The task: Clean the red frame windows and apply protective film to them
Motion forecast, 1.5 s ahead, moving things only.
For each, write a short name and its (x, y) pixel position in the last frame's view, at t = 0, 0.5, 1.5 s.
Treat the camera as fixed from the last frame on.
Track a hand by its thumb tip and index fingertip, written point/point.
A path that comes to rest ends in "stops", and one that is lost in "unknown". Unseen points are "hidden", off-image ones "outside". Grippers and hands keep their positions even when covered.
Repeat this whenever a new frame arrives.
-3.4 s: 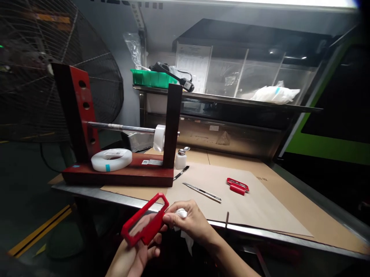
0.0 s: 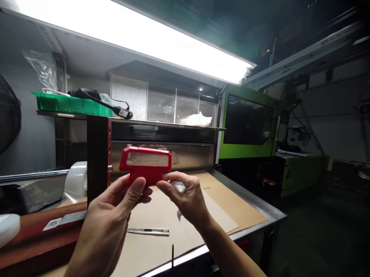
red plastic frame with clear window: (146, 165) (119, 76) (135, 93)
white wiping cloth: (179, 189) (196, 152) (201, 130)
left hand: (146, 181)/(143, 177) (109, 91)/(109, 92) (130, 109)/(136, 108)
right hand: (156, 185)/(157, 184) (173, 136)/(168, 136) (187, 78)/(177, 92)

